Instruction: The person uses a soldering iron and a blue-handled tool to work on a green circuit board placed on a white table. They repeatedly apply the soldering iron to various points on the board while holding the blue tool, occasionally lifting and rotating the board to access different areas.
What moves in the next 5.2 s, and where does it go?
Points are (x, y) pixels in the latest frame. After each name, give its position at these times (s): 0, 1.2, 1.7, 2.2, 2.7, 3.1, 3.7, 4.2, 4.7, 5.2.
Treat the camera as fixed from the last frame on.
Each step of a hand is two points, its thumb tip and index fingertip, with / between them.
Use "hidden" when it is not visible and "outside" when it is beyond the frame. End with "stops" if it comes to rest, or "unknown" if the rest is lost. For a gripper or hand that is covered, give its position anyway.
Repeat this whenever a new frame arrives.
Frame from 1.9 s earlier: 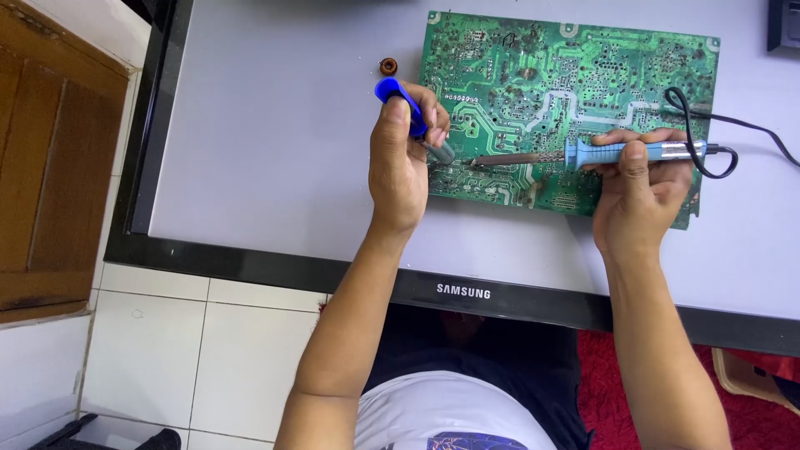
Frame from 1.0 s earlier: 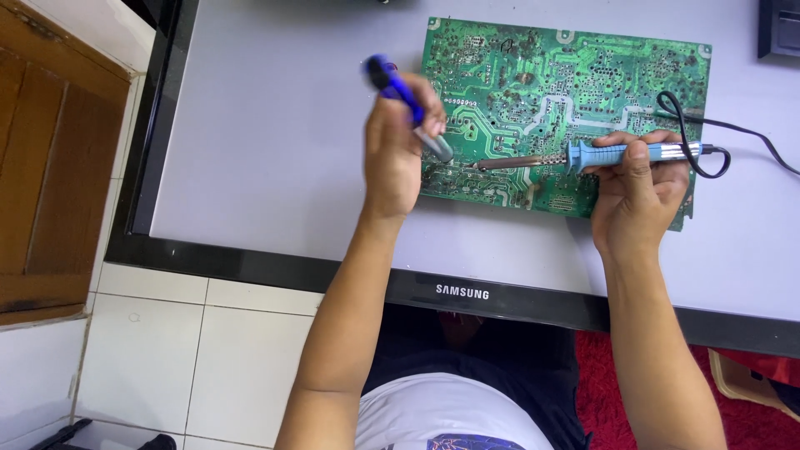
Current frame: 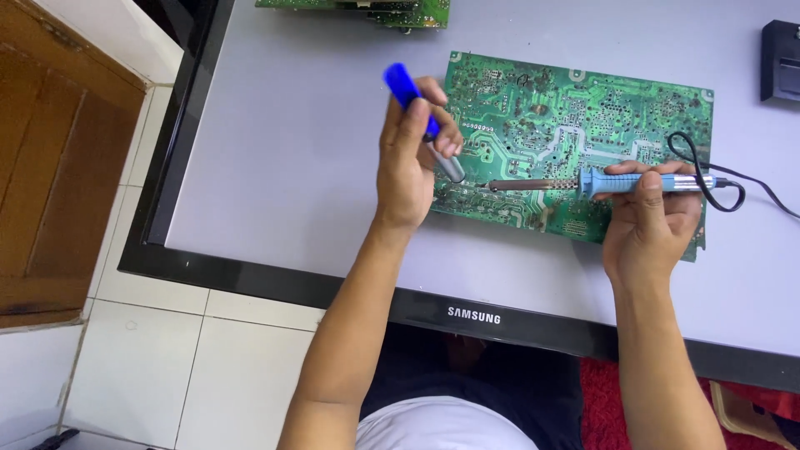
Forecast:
light blue soldering iron: (598, 184) (570, 128) (548, 103) (546, 100) (553, 109) (561, 113) (580, 142) (578, 189) (563, 176) (547, 169)
blue and silver desoldering pump: (428, 126) (409, 141) (416, 144) (417, 143) (409, 147) (408, 148) (407, 147) (412, 144) (381, 154) (389, 151)
left hand: (423, 104)/(443, 103) (402, 127)/(422, 131) (407, 131)/(430, 139) (410, 131)/(431, 141) (401, 135)/(421, 143) (399, 136)/(419, 144) (399, 135)/(420, 144) (411, 131)/(431, 134) (375, 139)/(392, 157) (375, 119)/(404, 154)
right hand: (650, 173)/(660, 170) (600, 86)/(614, 90) (562, 61)/(571, 60) (563, 58)/(573, 58) (573, 73)/(584, 69) (578, 76)/(593, 60) (618, 124)/(636, 113) (616, 199)/(605, 204) (587, 192)/(578, 205) (564, 180)/(550, 194)

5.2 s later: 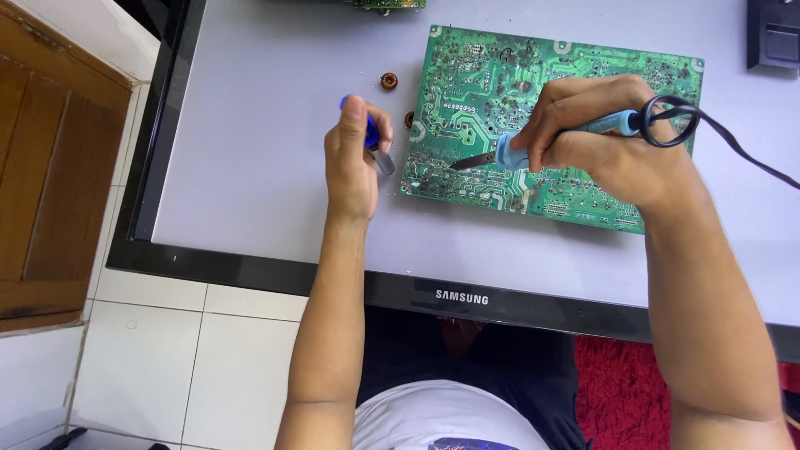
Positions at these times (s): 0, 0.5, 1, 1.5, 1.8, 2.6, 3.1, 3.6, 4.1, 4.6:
light blue soldering iron: (531, 146) (527, 142) (528, 127) (545, 130) (550, 138) (560, 130) (578, 139) (598, 144) (621, 132) (571, 148)
blue and silver desoldering pump: (371, 135) (381, 138) (362, 146) (348, 130) (381, 125) (399, 129) (405, 131) (414, 127) (426, 114) (359, 136)
left hand: (354, 102)/(387, 138) (388, 128)/(412, 130) (358, 132)/(378, 151) (324, 116)/(359, 131) (364, 106)/(394, 126) (388, 112)/(413, 130) (398, 117)/(421, 134) (408, 113)/(432, 128) (453, 113)/(455, 112) (369, 107)/(365, 100)
right hand: (549, 157)/(535, 172) (544, 150)/(530, 163) (551, 111)/(525, 115) (580, 110)/(547, 117) (587, 125)/(564, 133) (597, 96)/(582, 110) (626, 103)/(613, 109) (649, 110)/(637, 111) (678, 96)/(663, 98) (631, 114)/(597, 138)

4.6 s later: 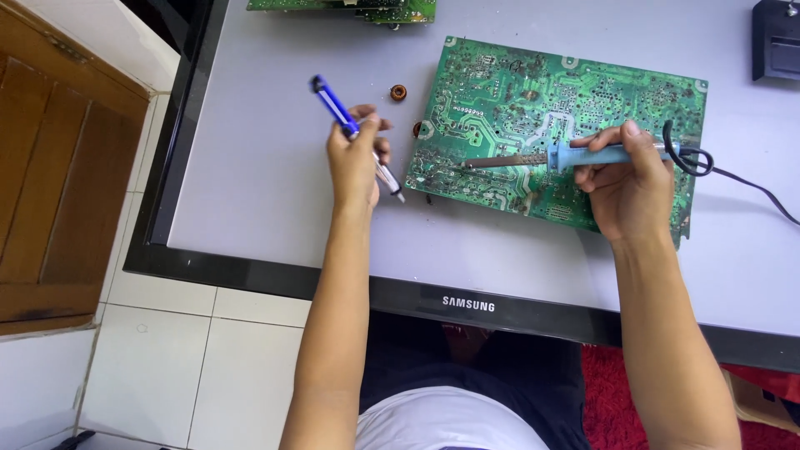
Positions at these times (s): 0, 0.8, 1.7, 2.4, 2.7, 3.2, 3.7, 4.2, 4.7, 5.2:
light blue soldering iron: (569, 157) (600, 155) (580, 169) (546, 144) (537, 147) (530, 147) (573, 150) (574, 166) (578, 175) (577, 189)
blue and silver desoldering pump: (364, 145) (378, 146) (399, 139) (411, 140) (404, 141) (400, 143) (399, 145) (390, 151) (398, 153) (401, 154)
left hand: (374, 118)/(370, 110) (399, 118)/(395, 127) (399, 125)/(418, 155) (422, 135)/(434, 146) (416, 135)/(429, 148) (411, 136)/(425, 150) (409, 140)/(425, 148) (401, 145)/(416, 157) (409, 151)/(420, 163) (412, 151)/(422, 161)
right hand: (627, 124)/(594, 148) (653, 135)/(640, 142) (614, 152)/(615, 148) (554, 104)/(578, 107) (540, 107)/(571, 117) (539, 98)/(570, 114) (602, 113)/(611, 127) (622, 146)/(613, 153) (609, 170)/(618, 160) (621, 201)/(626, 190)

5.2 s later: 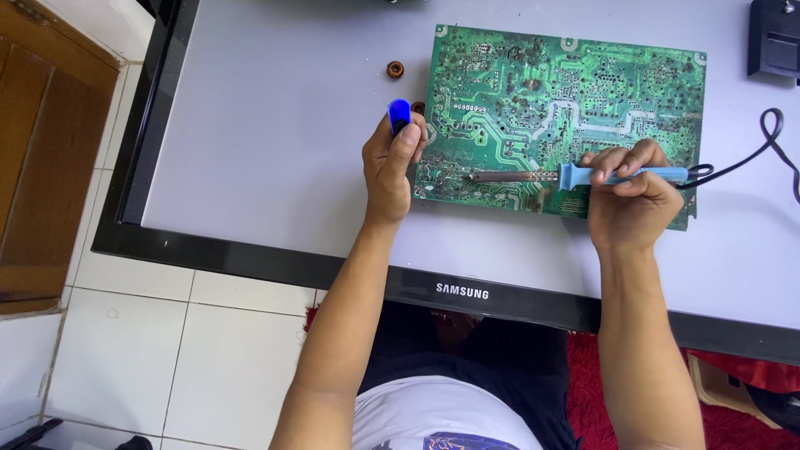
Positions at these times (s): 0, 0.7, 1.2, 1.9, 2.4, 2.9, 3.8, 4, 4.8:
light blue soldering iron: (579, 176) (581, 154) (582, 151) (568, 115) (532, 69) (516, 66) (534, 81) (535, 85) (548, 102)
right hand: (623, 190)/(629, 178) (620, 131)/(635, 132) (621, 155)/(631, 119) (597, 81)/(624, 70) (542, 9)/(554, 5) (519, 9)/(529, 4) (551, 44)/(565, 15) (551, 51)/(569, 21) (581, 81)/(583, 58)

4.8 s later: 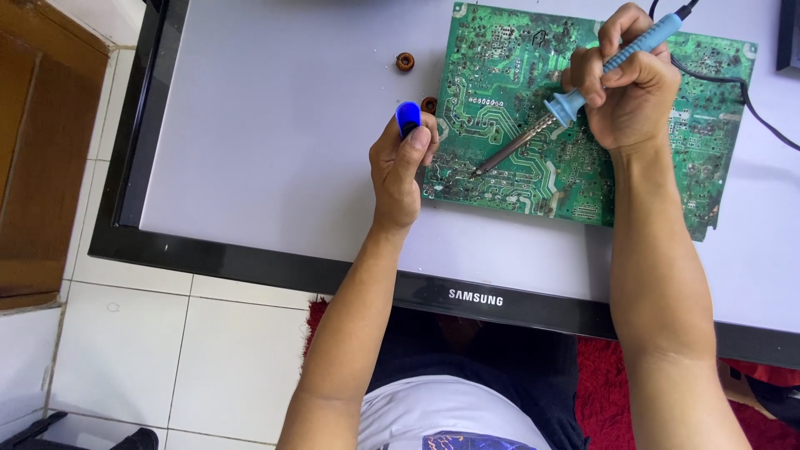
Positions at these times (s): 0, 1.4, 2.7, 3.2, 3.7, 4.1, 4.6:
light blue soldering iron: (571, 103) (597, 130) (537, 65) (591, 110) (599, 154) (603, 155) (607, 157)
blue and silver desoldering pump: (410, 134) (411, 136) (416, 142) (366, 126) (436, 128) (447, 129) (464, 134)
left hand: (424, 132)/(434, 146) (423, 134)/(435, 147) (426, 139)/(438, 148) (361, 116)/(384, 125) (436, 114)/(455, 129) (449, 118)/(467, 129) (498, 143)/(498, 139)
right hand: (609, 80)/(612, 55) (635, 95)/(655, 103) (537, 18)/(546, 4) (623, 68)/(635, 68) (646, 127)/(661, 135) (651, 127)/(660, 135) (657, 127)/(663, 136)

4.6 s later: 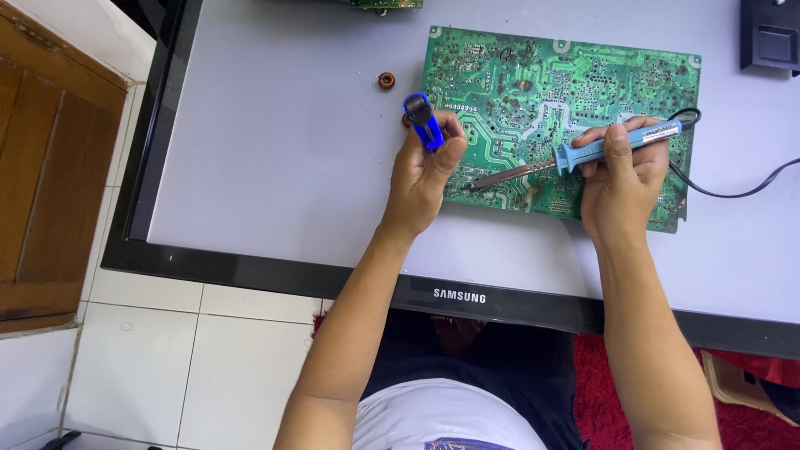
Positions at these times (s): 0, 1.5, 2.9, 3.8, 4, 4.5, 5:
light blue soldering iron: (575, 155) (617, 164) (575, 154) (559, 142) (568, 153) (571, 157) (571, 161)
blue and silver desoldering pump: (431, 138) (349, 148) (381, 133) (377, 132) (377, 135) (376, 137) (371, 139)
left hand: (461, 144)/(464, 141) (346, 133)/(367, 129) (371, 112)/(399, 143) (370, 119)/(393, 137) (369, 120)/(392, 138) (369, 124)/(391, 139) (360, 124)/(387, 138)
right hand: (617, 125)/(625, 133) (681, 217)/(638, 179) (594, 146)/(612, 132) (569, 124)/(602, 109) (584, 133)/(612, 131) (596, 139)/(602, 143) (597, 145)/(605, 149)

